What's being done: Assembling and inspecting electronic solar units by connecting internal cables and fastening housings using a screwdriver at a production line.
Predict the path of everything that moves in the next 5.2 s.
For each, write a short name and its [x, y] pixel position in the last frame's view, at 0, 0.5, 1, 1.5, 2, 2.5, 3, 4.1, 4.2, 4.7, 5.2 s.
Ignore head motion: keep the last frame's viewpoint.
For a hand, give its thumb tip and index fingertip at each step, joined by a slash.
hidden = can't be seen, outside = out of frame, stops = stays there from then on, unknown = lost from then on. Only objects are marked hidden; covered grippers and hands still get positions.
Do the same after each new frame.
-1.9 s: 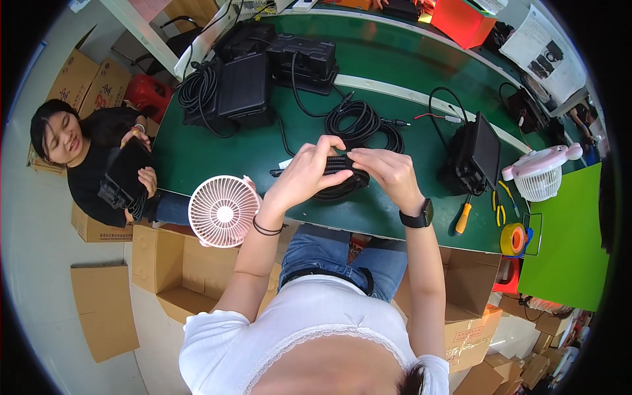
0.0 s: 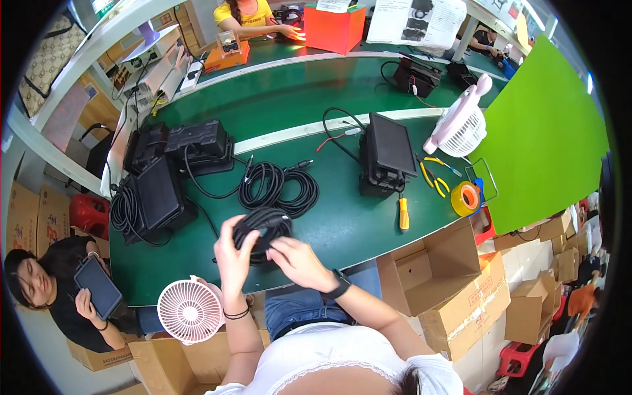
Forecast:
coiled black cable with strap: [263, 233] [279, 252] [258, 235] [261, 234] [271, 234] [259, 245] [263, 245] [254, 230] [250, 233] [261, 252] [259, 246]
left hand: [262, 233]/[247, 220] [284, 260]/[268, 243] [259, 243]/[227, 223] [259, 242]/[244, 221] [264, 239]/[252, 223] [258, 240]/[239, 219] [273, 256]/[242, 237] [254, 230]/[233, 217] [243, 223]/[230, 216] [254, 233]/[248, 227] [269, 248]/[247, 230]
right hand: [271, 252]/[270, 251] [278, 227]/[270, 224] [278, 262]/[266, 248] [252, 244]/[246, 213] [263, 247]/[260, 240] [263, 246]/[256, 247] [242, 209]/[240, 228] [261, 249]/[266, 247] [259, 255]/[265, 255] [261, 244]/[256, 239] [274, 242]/[258, 236]

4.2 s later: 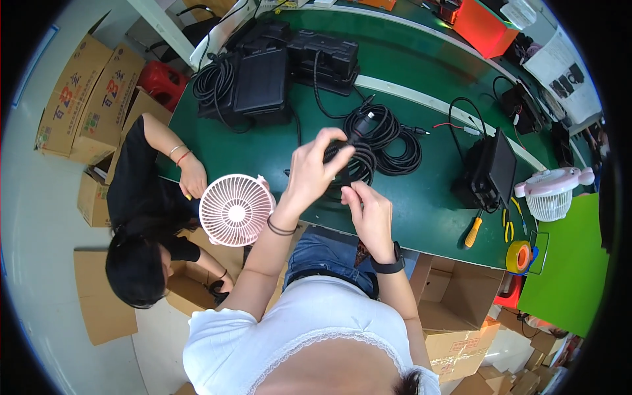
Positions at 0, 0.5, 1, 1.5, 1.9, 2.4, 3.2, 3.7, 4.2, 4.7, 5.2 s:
coiled black cable with strap: [350, 163] [353, 187] [355, 180] [362, 184] [363, 183] [363, 182] [356, 194] [362, 129] [261, 63] stops
left hand: [350, 150]/[340, 136] [355, 165]/[351, 156] [361, 187]/[348, 158] [355, 182]/[353, 159] [363, 183]/[356, 158] [367, 188]/[364, 165] [356, 202]/[361, 182] [340, 107]/[324, 78] [287, 89]/[253, 77] [389, 173]/[394, 133] [382, 147]/[394, 136]
right hand: [346, 188]/[349, 192] [362, 179]/[359, 172] [374, 185]/[365, 171] [372, 198]/[366, 188] [375, 200]/[375, 194] [381, 178]/[393, 183] [361, 197]/[363, 182] [417, 192]/[416, 184] [416, 194]/[416, 191] [423, 197]/[425, 220] [421, 197]/[423, 220]

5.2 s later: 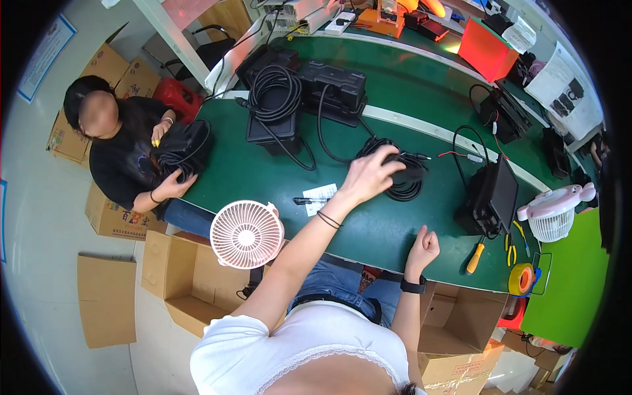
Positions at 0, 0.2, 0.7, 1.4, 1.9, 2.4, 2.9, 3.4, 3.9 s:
coiled black cable: [379, 158] [368, 144] [345, 136] [350, 141] [362, 149] stops
coiled black cable: [404, 179] [385, 180] [366, 175] [385, 173] [413, 164] stops
black solar unit with red wire: [491, 196] [491, 196] [491, 196] [491, 196] [491, 196] [495, 195] [468, 204] [454, 192] [438, 211]
left hand: [386, 176]/[398, 166] [366, 141]/[364, 131] [349, 146]/[354, 124] [377, 135]/[384, 129] [384, 201]/[389, 177] [403, 230]/[412, 214] [428, 244]/[437, 188] [422, 207]/[429, 168] [409, 257]/[412, 228]
right hand: [424, 225]/[426, 247] [422, 225]/[424, 246] [418, 226]/[421, 246] [416, 225]/[419, 246] [434, 232]/[436, 247] [475, 211]/[500, 201] [462, 254]/[471, 246] [464, 233]/[474, 221] [440, 256]/[456, 244]

